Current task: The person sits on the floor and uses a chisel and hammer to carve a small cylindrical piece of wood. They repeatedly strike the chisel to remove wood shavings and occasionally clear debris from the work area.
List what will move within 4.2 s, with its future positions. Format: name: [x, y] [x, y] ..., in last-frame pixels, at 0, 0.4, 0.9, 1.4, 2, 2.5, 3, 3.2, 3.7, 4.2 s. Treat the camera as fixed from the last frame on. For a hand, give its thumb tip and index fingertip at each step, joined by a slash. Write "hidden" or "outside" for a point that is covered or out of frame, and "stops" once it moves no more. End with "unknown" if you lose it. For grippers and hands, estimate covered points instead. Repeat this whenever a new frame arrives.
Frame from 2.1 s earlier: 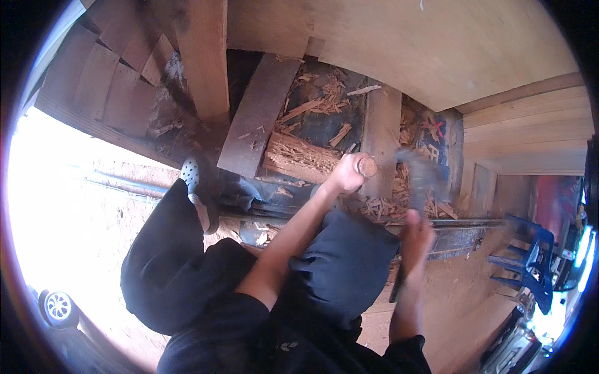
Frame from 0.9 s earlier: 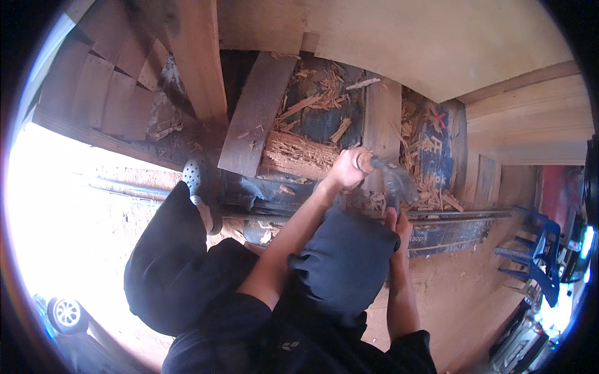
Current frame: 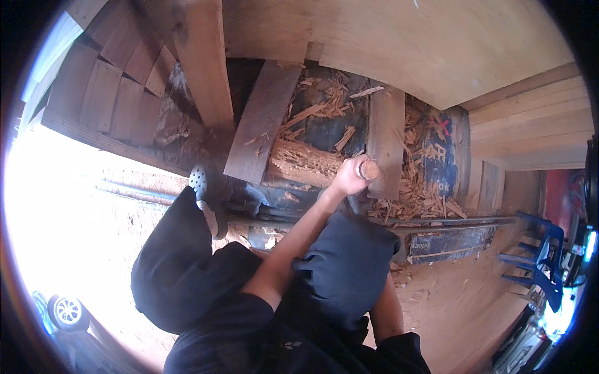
wooden-handled chisel: [367, 170] [366, 170] [368, 170] [362, 163] [377, 167] [369, 162] [354, 164] [366, 174] [336, 146] [319, 144]
claw hammer with long dark handle: [357, 206] [377, 207] [376, 201] [376, 197] [379, 197] [377, 195] [375, 194] [376, 197] [373, 194] [373, 193]
left hand: [375, 179]/[371, 168] [375, 177]/[372, 168] [387, 177]/[373, 158] [375, 173]/[371, 161] [387, 173]/[381, 162] [381, 171]/[375, 158] [370, 172]/[362, 160] [379, 182]/[374, 170] [358, 157]/[349, 144] [342, 151]/[332, 141]
right hand: [359, 217]/[363, 228] [372, 213]/[374, 226] [370, 200]/[376, 215] [371, 199]/[380, 213] [372, 195]/[383, 212] [371, 194]/[382, 209] stops

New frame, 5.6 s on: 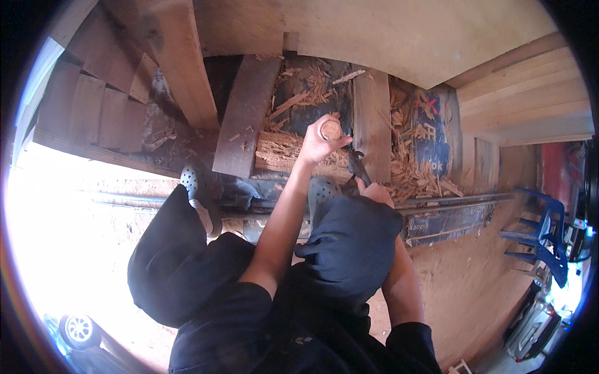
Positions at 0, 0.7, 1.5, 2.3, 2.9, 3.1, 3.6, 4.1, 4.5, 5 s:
claw hammer with long dark handle: [362, 176] [371, 184] [417, 169] [511, 228] [432, 176] [506, 247] [463, 185] [386, 159] [477, 231] [510, 243]
right hand: [359, 179]/[371, 195] [370, 189]/[369, 203] [416, 184]/[403, 194] [522, 251]/[488, 222] [421, 197]/[414, 193] [523, 284]/[499, 234] [462, 198]/[441, 199] [385, 173]/[388, 181] [494, 263]/[469, 208] [540, 274]/[505, 228]

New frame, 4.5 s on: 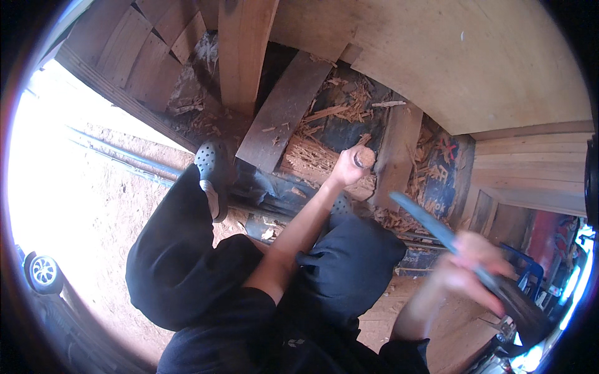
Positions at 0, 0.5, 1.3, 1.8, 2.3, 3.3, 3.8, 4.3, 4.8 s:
wooden-handled chisel: [363, 159] [362, 159] [359, 159] [360, 160] [361, 158] [358, 156] [352, 148] [363, 160] [376, 162]
claw hammer with long dark handle: [484, 274] [507, 287] [389, 211] [383, 206] [383, 200] [378, 201] stops
left hand: [370, 170]/[367, 160] [368, 171]/[366, 159] [371, 169]/[364, 160] [378, 160]/[363, 153] [375, 160]/[366, 155] [375, 152]/[362, 153] [369, 158]/[359, 153] [372, 152]/[364, 153] [376, 164]/[373, 154]
right hand: [491, 301]/[482, 255] [524, 315]/[506, 276] [385, 219]/[377, 228] [377, 208]/[381, 218] [378, 201]/[387, 213] [372, 202]/[382, 212] [371, 201]/[381, 214] [369, 203]/[380, 212] [371, 201]/[380, 208]

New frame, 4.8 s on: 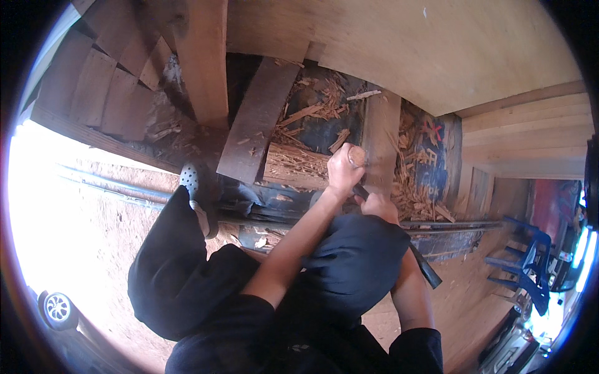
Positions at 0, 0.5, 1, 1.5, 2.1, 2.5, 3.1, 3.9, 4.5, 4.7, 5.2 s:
wooden-handled chisel: [356, 157] [345, 155] [336, 149] [332, 151] [340, 156] [336, 149] [294, 146] [280, 151] [270, 147] [271, 146] [297, 143]
claw hammer with long dark handle: [365, 196] [363, 192] [388, 208] [381, 209] [385, 224] stops
left hand: [357, 159]/[352, 150] [356, 152]/[346, 150] [349, 157]/[342, 149] [330, 175]/[334, 150] [337, 180]/[344, 140] [350, 159]/[347, 148] [300, 145]/[294, 133] [277, 151]/[278, 139] [273, 141]/[271, 136] [274, 139]/[272, 134] [303, 144]/[298, 127]
right hand: [357, 197]/[369, 202] [357, 197]/[370, 198] [353, 190]/[360, 185] [353, 185]/[355, 182] [354, 193]/[360, 196] [355, 192]/[365, 192] [354, 193]/[364, 198] stops

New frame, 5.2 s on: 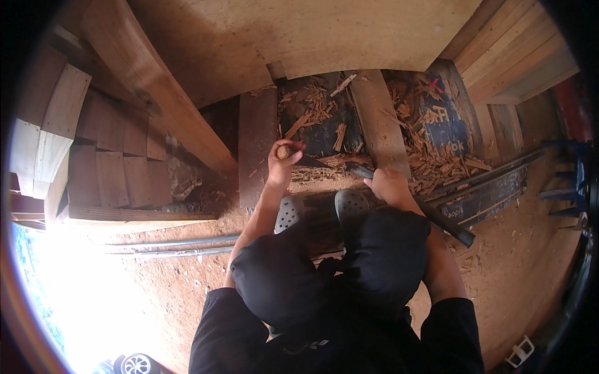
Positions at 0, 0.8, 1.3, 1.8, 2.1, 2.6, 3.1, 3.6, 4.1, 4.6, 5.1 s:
wooden-handled chisel: [295, 157] [296, 151] [304, 157] [309, 159] [311, 160] [309, 156] [294, 143] [348, 108] [344, 146] [338, 150] [346, 153]
claw hammer with long dark handle: [412, 200] [413, 200] [413, 200] [414, 200] [413, 200] [414, 202] [414, 202] [383, 188] [378, 182] stops
left hand: [301, 156]/[291, 143] [310, 161]/[302, 144] [310, 163]/[301, 146] [313, 166]/[308, 149] [315, 166]/[309, 148] [314, 162]/[305, 145] [313, 152]/[303, 136] [353, 131]/[358, 111] [356, 159]/[353, 143] [349, 162]/[347, 147] [356, 165]/[354, 147]
right hand: [366, 183]/[379, 183] [367, 184]/[378, 183] [366, 182]/[379, 182] [366, 182]/[379, 182] [366, 181]/[379, 182] [367, 183]/[379, 183] [366, 180]/[382, 181] [380, 193]/[388, 204] [375, 184]/[380, 196] [375, 189]/[377, 187] [375, 185]/[379, 196]

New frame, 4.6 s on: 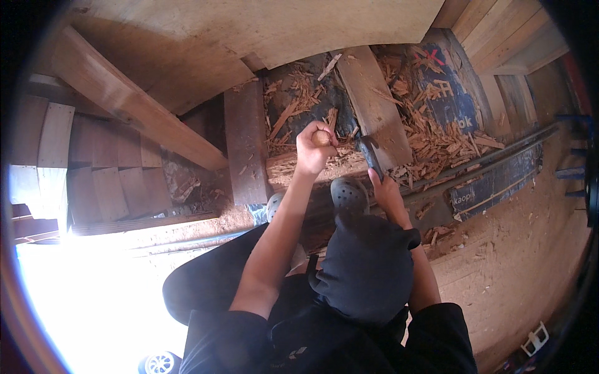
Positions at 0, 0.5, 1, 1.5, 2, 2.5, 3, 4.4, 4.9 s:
wooden-handled chisel: [322, 139] [331, 142] [354, 150] [357, 148] [362, 149] [360, 148] [359, 147] [359, 148] [353, 149]
claw hammer with long dark handle: [375, 168] [375, 169] [383, 169] [522, 259] [540, 244] [458, 171] [406, 179] [505, 203] [398, 173]
left hand: [336, 151]/[331, 135] [344, 154]/[339, 135] [372, 157]/[362, 148] [366, 153]/[362, 143] stops
right hand: [373, 176]/[377, 173] [372, 172]/[380, 183] [381, 173]/[387, 182] [541, 325]/[534, 258] [568, 254]/[526, 221] [452, 198]/[454, 202] [399, 195]/[415, 191] [509, 216]/[482, 206] [398, 183]/[411, 189]

